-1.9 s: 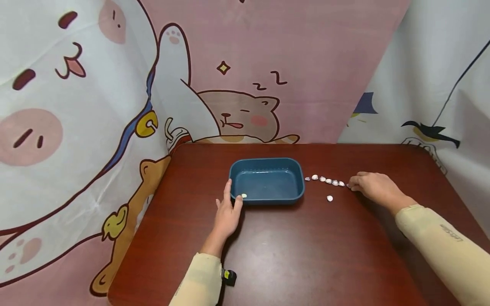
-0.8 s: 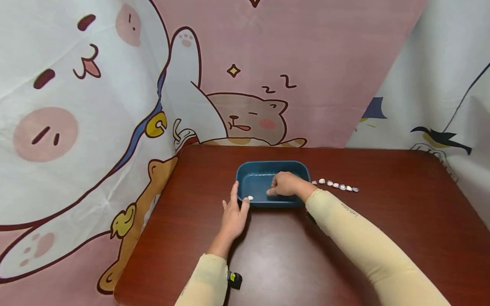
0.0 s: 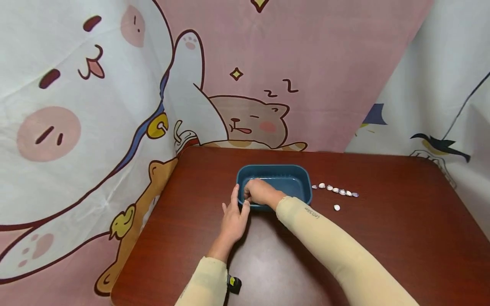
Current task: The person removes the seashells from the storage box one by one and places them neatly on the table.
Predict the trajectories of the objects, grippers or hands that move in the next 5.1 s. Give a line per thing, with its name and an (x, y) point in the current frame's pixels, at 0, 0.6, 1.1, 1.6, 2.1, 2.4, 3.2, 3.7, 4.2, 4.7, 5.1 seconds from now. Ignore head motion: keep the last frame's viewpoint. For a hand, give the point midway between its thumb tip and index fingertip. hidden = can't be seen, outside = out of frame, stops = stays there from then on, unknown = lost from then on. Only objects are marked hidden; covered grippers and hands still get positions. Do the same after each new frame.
right hand: (252, 202) (255, 194) (259, 192) (268, 191) (269, 194) (270, 192) (273, 195) (325, 184) (372, 188) (372, 191) (370, 193)

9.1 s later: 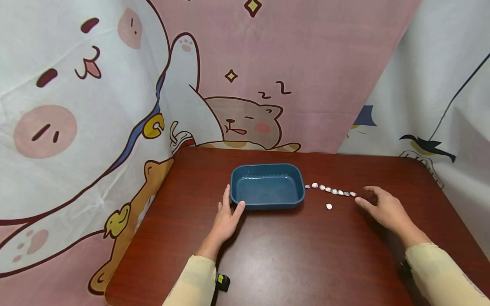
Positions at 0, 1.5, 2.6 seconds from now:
left hand: (241, 194) (219, 200) (244, 209)
right hand: (366, 194) (336, 209) (312, 192)

